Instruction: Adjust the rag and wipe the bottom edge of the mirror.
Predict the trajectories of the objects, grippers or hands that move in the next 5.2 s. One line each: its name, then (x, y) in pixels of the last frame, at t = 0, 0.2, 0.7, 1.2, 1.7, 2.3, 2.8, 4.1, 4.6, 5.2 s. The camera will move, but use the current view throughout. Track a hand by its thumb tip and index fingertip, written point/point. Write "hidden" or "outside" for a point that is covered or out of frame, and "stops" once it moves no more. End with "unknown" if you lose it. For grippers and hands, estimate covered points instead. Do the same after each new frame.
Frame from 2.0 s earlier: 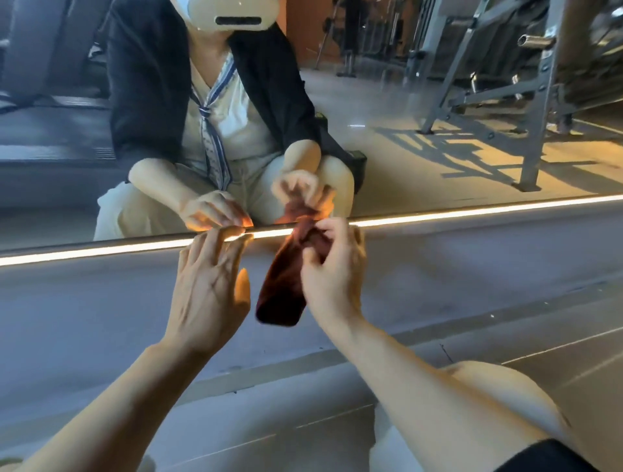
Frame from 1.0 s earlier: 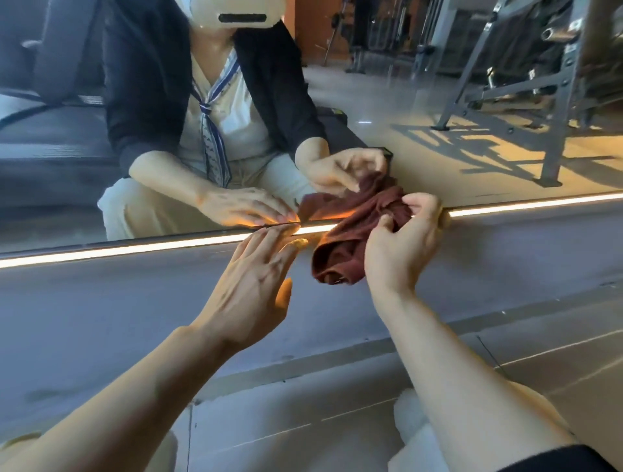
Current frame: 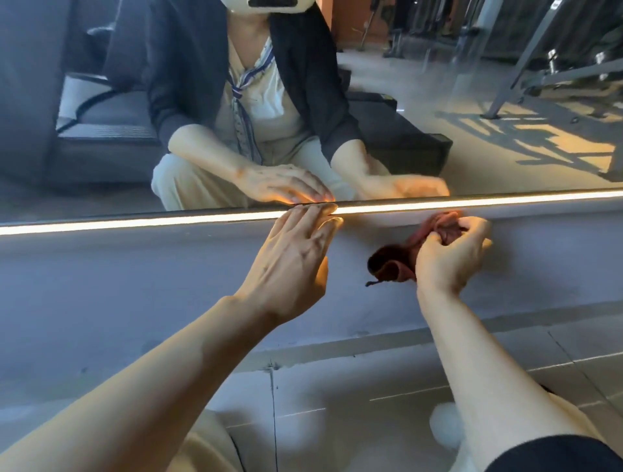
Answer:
dark red rag: (411, 250) (356, 256) (346, 240) (319, 239) (331, 215) (304, 244) (305, 250) (241, 234) (267, 240) (196, 247)
left hand: (310, 262)/(326, 222) (303, 265)/(318, 225) (326, 256)/(330, 222) (293, 231)/(304, 198) (260, 241)/(278, 206) (244, 246)/(261, 216) (215, 258)/(234, 227) (139, 275)/(152, 224) (132, 266)/(154, 215) (116, 275)/(132, 230)
right hand: (437, 236)/(456, 217) (372, 241)/(378, 220) (358, 229)/(355, 202) (339, 230)/(344, 201) (330, 230)/(342, 197) (344, 237)/(351, 208) (334, 251)/(349, 231) (278, 225)/(294, 201) (286, 233)/(306, 214) (203, 252)/(214, 224)

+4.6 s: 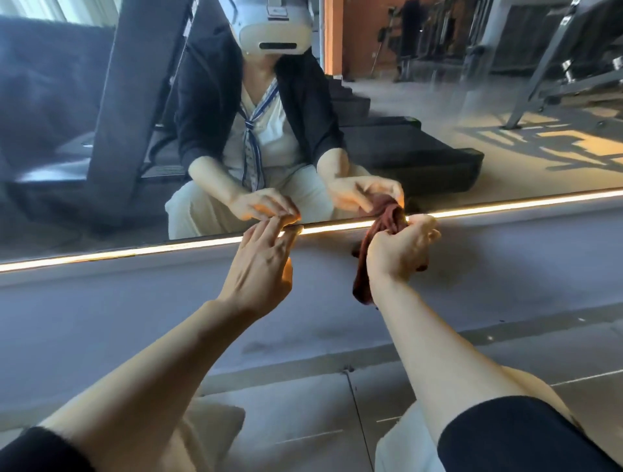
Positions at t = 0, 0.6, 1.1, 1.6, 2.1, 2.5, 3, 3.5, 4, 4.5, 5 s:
dark red rag: (376, 243) (320, 252) (262, 273) (254, 268) (244, 256) (214, 271) (212, 277) (199, 269) (157, 263) (127, 281) (132, 287)
left hand: (278, 268)/(293, 228) (261, 277)/(276, 241) (229, 270)/(248, 242) (191, 284)/(211, 251) (174, 285)/(196, 257) (146, 277)/(167, 253) (145, 284)/(160, 252) (97, 293)/(112, 253) (45, 304)/(60, 264) outside/(10, 278) (28, 300)/(46, 267)
right hand: (393, 236)/(407, 220) (326, 256)/(333, 233) (283, 256)/(283, 240) (277, 236)/(277, 224) (268, 241)/(276, 219) (232, 248)/(227, 222) (251, 255)/(241, 244) (221, 257)/(221, 236) (169, 248)/(185, 235) (140, 266)/(145, 247) (145, 270)/(149, 255)

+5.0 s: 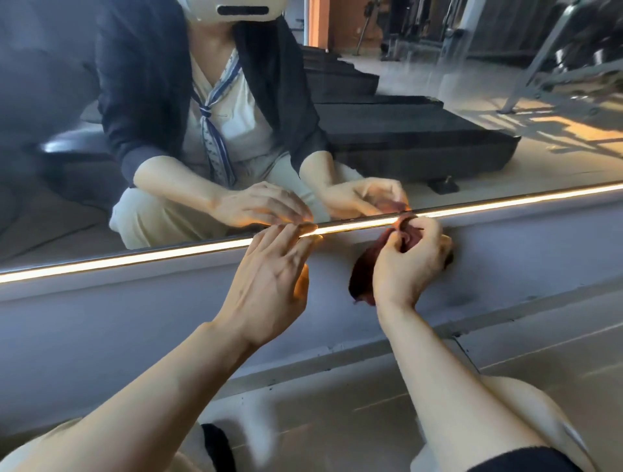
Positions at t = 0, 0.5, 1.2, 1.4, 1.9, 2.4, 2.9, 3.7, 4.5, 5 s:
dark red rag: (380, 257) (366, 239) (316, 265) (311, 233) (284, 246) (193, 265) (152, 297) (76, 314) (106, 271) (82, 289)
left hand: (293, 272)/(312, 237) (264, 281)/(282, 248) (203, 284)/(233, 260) (169, 279)/(190, 245) (118, 298)/(145, 261) (93, 308)/(128, 277) (65, 316)/(102, 284) outside outside outside
right hand: (397, 239)/(407, 223) (354, 233)/(358, 220) (339, 208)/(350, 201) (288, 229)/(297, 218) (255, 238)/(264, 226) (166, 263)/(170, 252) (168, 286)/(158, 272) (93, 270)/(94, 254) (108, 266)/(117, 245) (77, 292)/(71, 268)

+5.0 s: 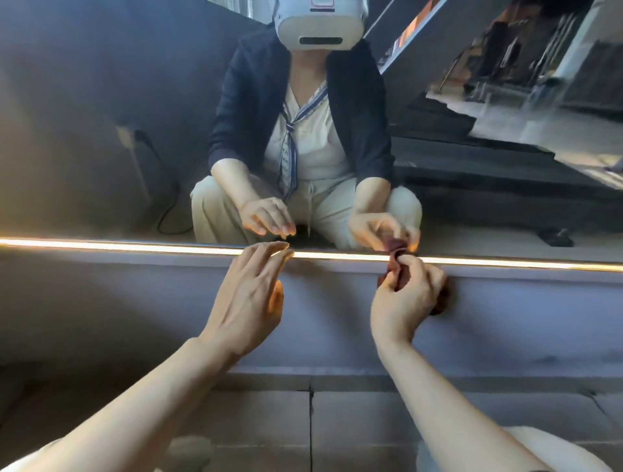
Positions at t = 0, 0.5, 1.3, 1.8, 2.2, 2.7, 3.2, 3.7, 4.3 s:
dark red rag: (402, 274) (316, 265) (294, 261) (363, 262) (295, 275) (289, 295) (254, 272) (157, 254) (94, 279)
left hand: (268, 292)/(284, 252) (244, 291)/(256, 252) (179, 302)/(183, 259) (205, 288)/(225, 247) (171, 292)/(190, 246) (177, 290)/(193, 250) (130, 286)/(144, 245) (73, 298)/(87, 254) (49, 289)/(61, 243)
right hand: (394, 276)/(397, 258) (323, 265)/(326, 243) (304, 266)/(318, 240) (370, 267)/(382, 244) (328, 273)/(348, 261) (309, 289)/(332, 281) (255, 271)/(266, 248) (154, 264)/(151, 245) (127, 262)/(127, 239)

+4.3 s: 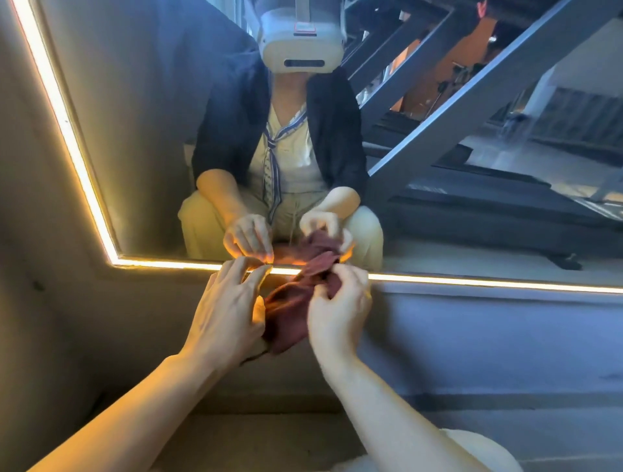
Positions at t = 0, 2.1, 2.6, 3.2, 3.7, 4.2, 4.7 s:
dark red rag: (297, 304) (178, 296) (197, 292) (218, 287) (172, 266) (121, 274) (122, 298)
left hand: (255, 314)/(265, 269) (192, 289)/(177, 277) unknown
right hand: (327, 288)/(328, 266) (271, 271)/(274, 262) (249, 272)/(248, 263) (240, 277)/(235, 263) (240, 280)/(237, 268) (200, 296)/(198, 281) (129, 284)/(112, 246)

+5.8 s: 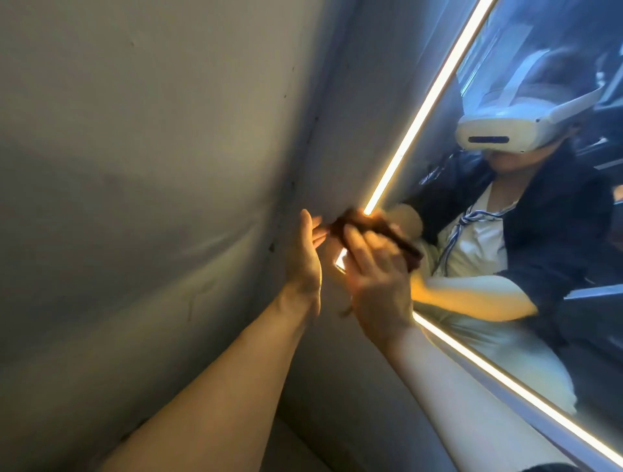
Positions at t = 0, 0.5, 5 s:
dark red rag: (368, 236) (361, 262) hidden
right hand: (356, 258)/(347, 239) (347, 273)/(339, 259) unknown

